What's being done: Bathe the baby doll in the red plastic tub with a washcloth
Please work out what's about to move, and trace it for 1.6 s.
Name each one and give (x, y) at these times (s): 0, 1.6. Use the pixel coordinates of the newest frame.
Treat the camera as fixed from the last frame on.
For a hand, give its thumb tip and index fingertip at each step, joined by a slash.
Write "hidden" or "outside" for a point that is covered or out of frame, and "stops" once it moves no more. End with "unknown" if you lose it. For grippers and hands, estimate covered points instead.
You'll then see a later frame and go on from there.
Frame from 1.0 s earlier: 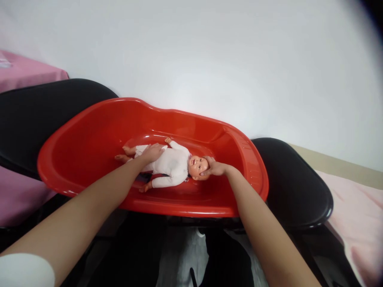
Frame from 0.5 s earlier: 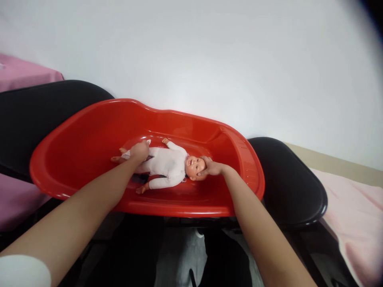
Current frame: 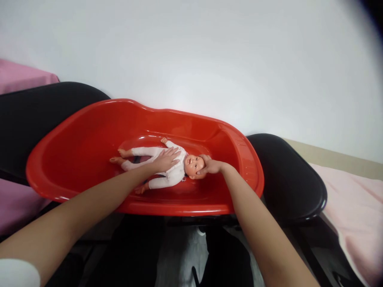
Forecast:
left hand: (178, 160)/(181, 152) (168, 150)/(170, 148)

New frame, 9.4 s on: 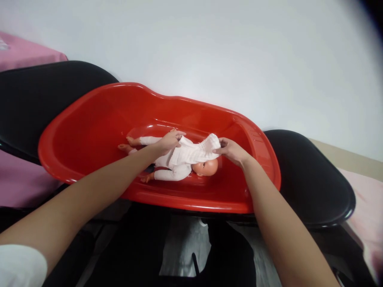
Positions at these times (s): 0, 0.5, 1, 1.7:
white washcloth: (193, 151) (195, 153) (192, 150) (201, 138)
left hand: (181, 147)/(188, 135) (185, 153)/(191, 143) (181, 142)/(182, 141) (178, 130)/(180, 129)
right hand: (214, 151)/(214, 143) (214, 149)/(216, 150) (213, 155)/(210, 148) (219, 143)/(220, 133)

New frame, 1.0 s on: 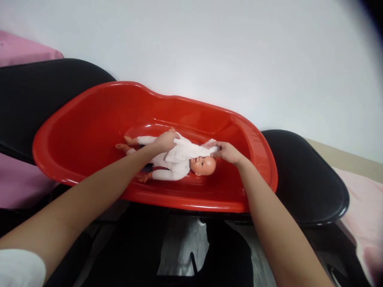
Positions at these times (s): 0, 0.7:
white washcloth: (190, 150) (199, 138)
left hand: (179, 142)/(180, 141) (177, 130)/(178, 128)
right hand: (211, 155)/(208, 148) (217, 143)/(218, 133)

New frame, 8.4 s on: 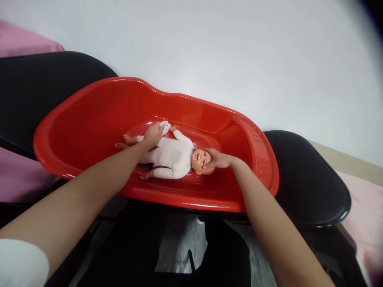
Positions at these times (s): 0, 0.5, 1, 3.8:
white washcloth: (164, 128) (165, 132) (165, 137) hidden

